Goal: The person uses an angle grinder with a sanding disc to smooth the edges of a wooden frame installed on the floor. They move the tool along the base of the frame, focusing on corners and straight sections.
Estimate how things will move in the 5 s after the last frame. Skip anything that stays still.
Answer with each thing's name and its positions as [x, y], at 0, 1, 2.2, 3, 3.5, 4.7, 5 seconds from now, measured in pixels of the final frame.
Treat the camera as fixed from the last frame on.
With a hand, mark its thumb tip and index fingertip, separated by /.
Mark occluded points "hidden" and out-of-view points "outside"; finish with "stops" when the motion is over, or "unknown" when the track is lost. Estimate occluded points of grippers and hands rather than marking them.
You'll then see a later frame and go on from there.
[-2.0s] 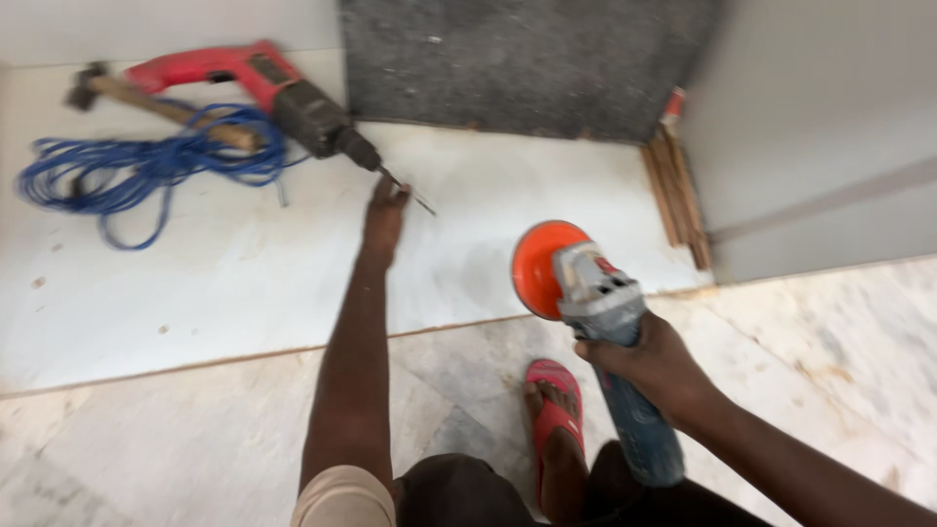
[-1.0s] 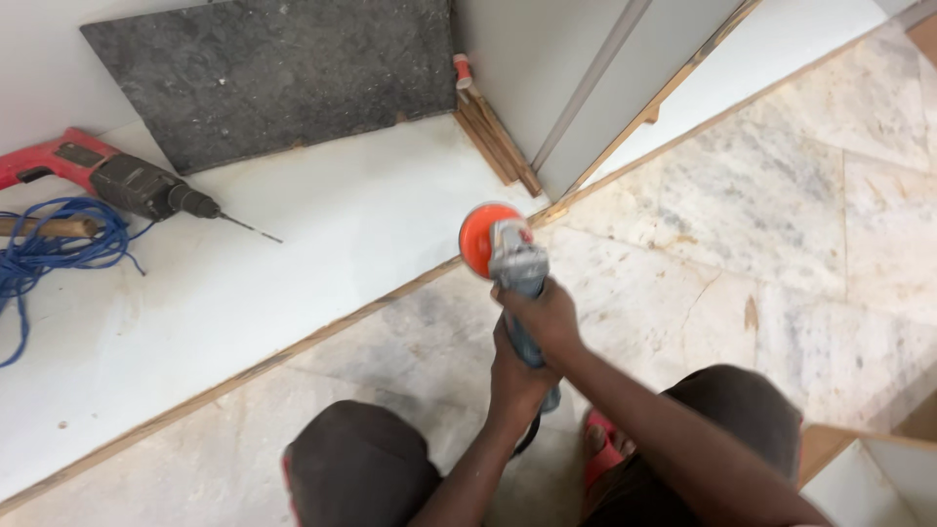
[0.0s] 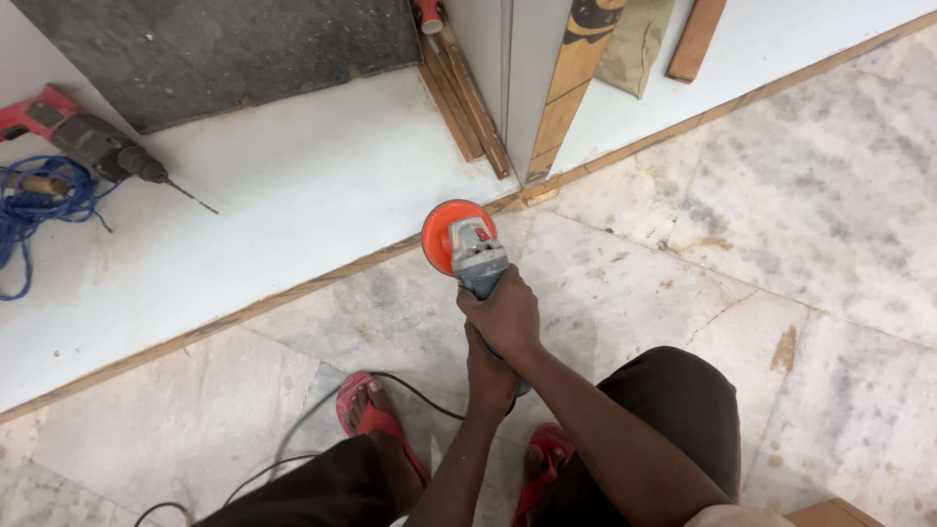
angle grinder with orange sanding disc: [483, 278] [499, 265] [507, 261] stops
left hand: [536, 343]/[488, 304] [544, 338]/[493, 286] [547, 336]/[499, 284] [542, 338]/[492, 287] [552, 336]/[499, 284] [543, 335]/[490, 283] [549, 331]/[498, 280]
right hand: [461, 290]/[498, 282] [480, 279]/[515, 269] [486, 275]/[522, 268] [481, 278]/[516, 269] [490, 279]/[525, 269] [481, 277]/[516, 270] [487, 274]/[523, 266]

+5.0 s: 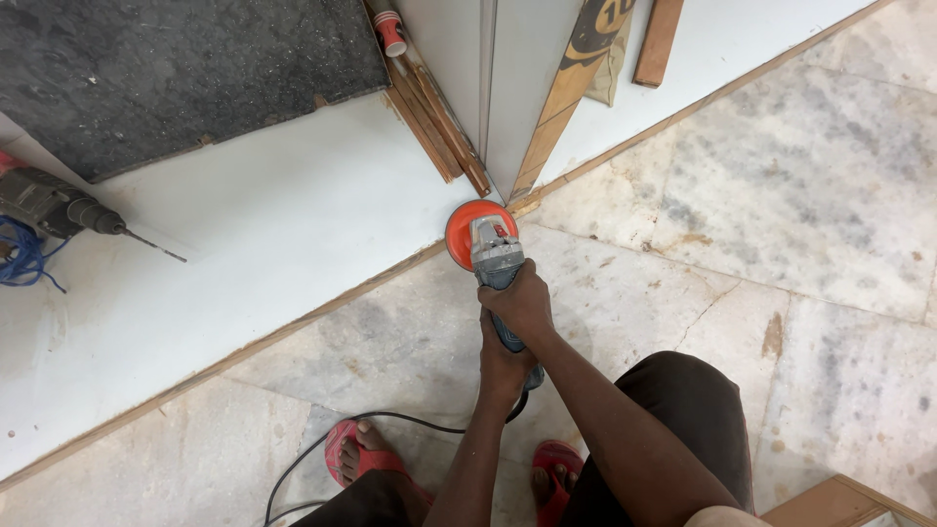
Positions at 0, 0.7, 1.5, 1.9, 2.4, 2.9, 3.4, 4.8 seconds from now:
angle grinder with orange sanding disc: [499, 275] [499, 270] [497, 272] [480, 281] [492, 294] [409, 332] [337, 381] [348, 359]
left hand: [551, 342]/[493, 295] [550, 340]/[492, 289] [551, 340]/[489, 292] [538, 346]/[478, 304] [542, 363]/[484, 321] [475, 384]/[424, 360] [399, 416]/[360, 397] [405, 406]/[368, 380]
right hand: [481, 290]/[515, 277] [481, 287]/[516, 273] [481, 290]/[514, 275] [466, 299]/[499, 281] [472, 314]/[510, 293] [396, 365]/[432, 329] [334, 408]/[360, 366] [342, 387]/[372, 350]

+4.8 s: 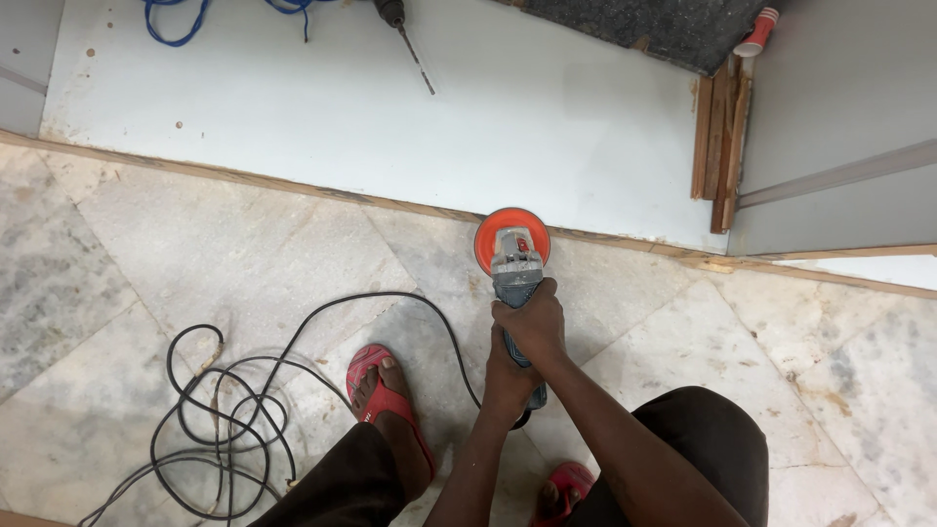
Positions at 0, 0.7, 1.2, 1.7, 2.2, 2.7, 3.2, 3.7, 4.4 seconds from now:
angle grinder with orange sanding disc: [518, 287] [552, 294] [569, 298] [591, 302] [616, 306] [638, 309] [655, 315] [684, 324] [597, 309]
left hand: [555, 363]/[518, 316] [586, 372]/[545, 320] [599, 378]/[559, 322] [618, 384]/[574, 325] [641, 392]/[597, 326] [662, 396]/[614, 327] [676, 404]/[627, 328] [694, 414]/[649, 330] [627, 395]/[583, 337]
right hand: [496, 305]/[534, 294] [528, 308]/[565, 301] [544, 311]/[580, 306] [565, 314]/[602, 312] [589, 315]/[625, 315] [608, 317]/[644, 320] [626, 320]/[660, 328] [654, 325]/[684, 336] [572, 322]/[610, 320]

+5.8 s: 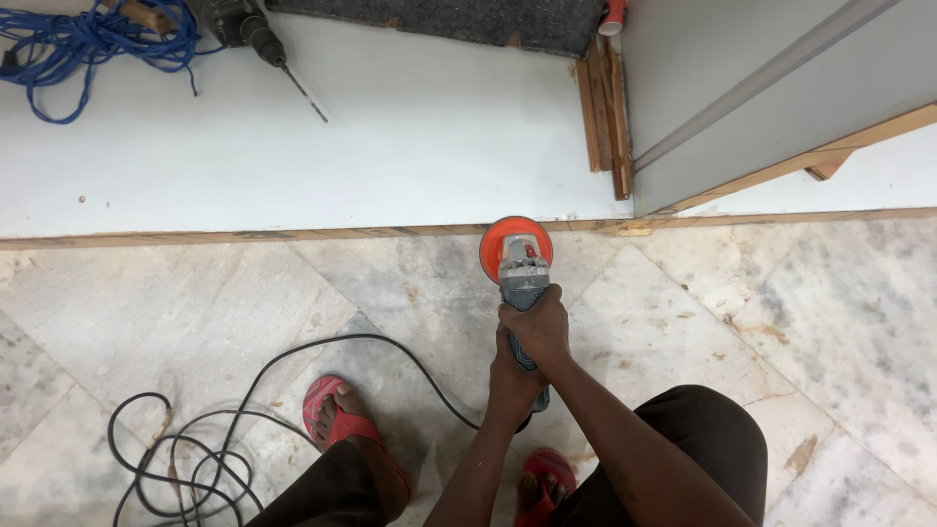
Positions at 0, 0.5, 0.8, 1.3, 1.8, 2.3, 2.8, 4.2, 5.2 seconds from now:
angle grinder with orange sanding disc: [524, 293] [544, 291] [556, 288] [578, 289] [600, 289] [585, 302] [399, 283] [306, 302] [257, 304]
left hand: [560, 365]/[510, 316] [579, 365]/[527, 313] [586, 365]/[535, 310] [607, 367]/[554, 306] [621, 370]/[569, 304] [601, 382]/[557, 322] [456, 361]/[404, 316] [332, 379]/[297, 331] [289, 373]/[264, 332]
right hand: [504, 309]/[539, 300] [523, 305]/[558, 298] [532, 302]/[567, 297] [553, 301]/[588, 300] [574, 298]/[607, 301] [557, 312]/[593, 314] [386, 310]/[426, 289] [282, 324]/[333, 310] [234, 327]/[284, 308]

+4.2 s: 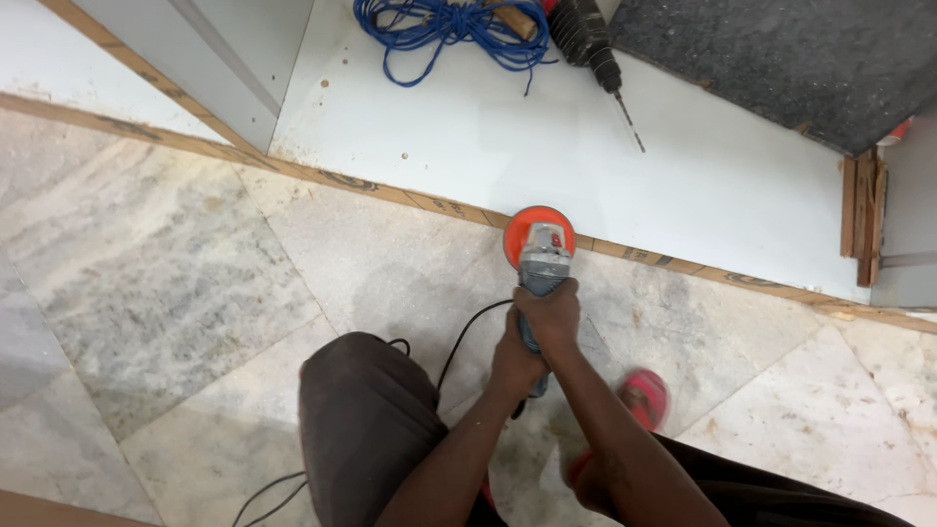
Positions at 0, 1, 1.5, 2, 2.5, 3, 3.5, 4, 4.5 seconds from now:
angle grinder with orange sanding disc: [543, 278] [495, 267] [509, 272] [525, 283] [542, 289] [555, 293] [566, 293] [585, 300] [611, 309]
left hand: [566, 355]/[520, 301] [530, 339]/[487, 293] [541, 342]/[499, 299] [558, 354]/[510, 307] [569, 364]/[521, 311] [574, 368]/[531, 312] [580, 369]/[538, 310] [598, 375]/[556, 313] [618, 385]/[579, 319]
right hand: [518, 291]/[557, 291] [471, 282]/[510, 277] [485, 286]/[522, 283] [501, 296]/[538, 293] [517, 300]/[553, 301] [528, 301]/[565, 303] [539, 299]/[573, 306] [558, 305]/[592, 314] [582, 311]/[616, 323]

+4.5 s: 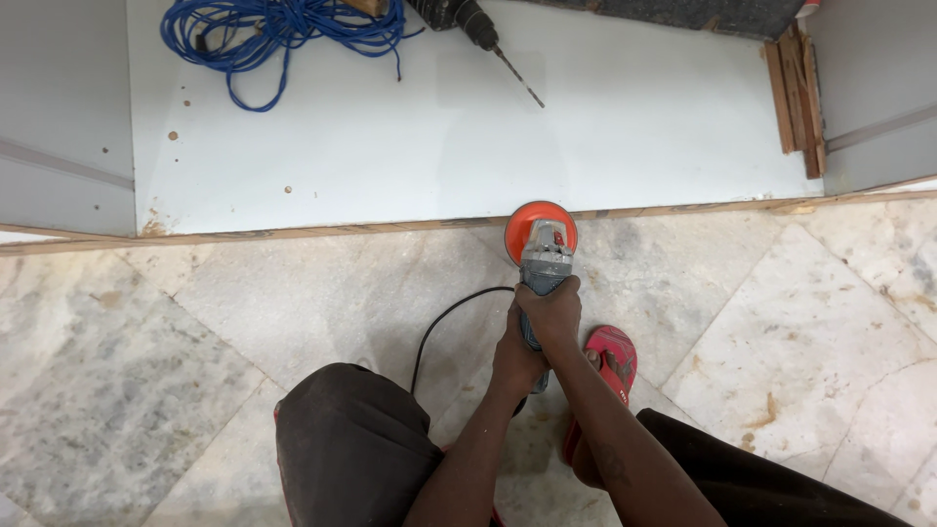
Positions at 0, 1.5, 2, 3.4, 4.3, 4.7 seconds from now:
angle grinder with orange sanding disc: [546, 277] [654, 274] [497, 265] [466, 276] [506, 278] [467, 274]
left hand: [567, 353]/[518, 294] [659, 357]/[609, 288] [536, 337]/[482, 294] [509, 344]/[453, 306] [539, 352]/[483, 305] [516, 340]/[457, 305]
right hand: [519, 287]/[557, 287] [621, 281]/[655, 291] [473, 284]/[515, 274] [444, 297]/[483, 282] [479, 294]/[516, 286] [449, 296]/[486, 280]

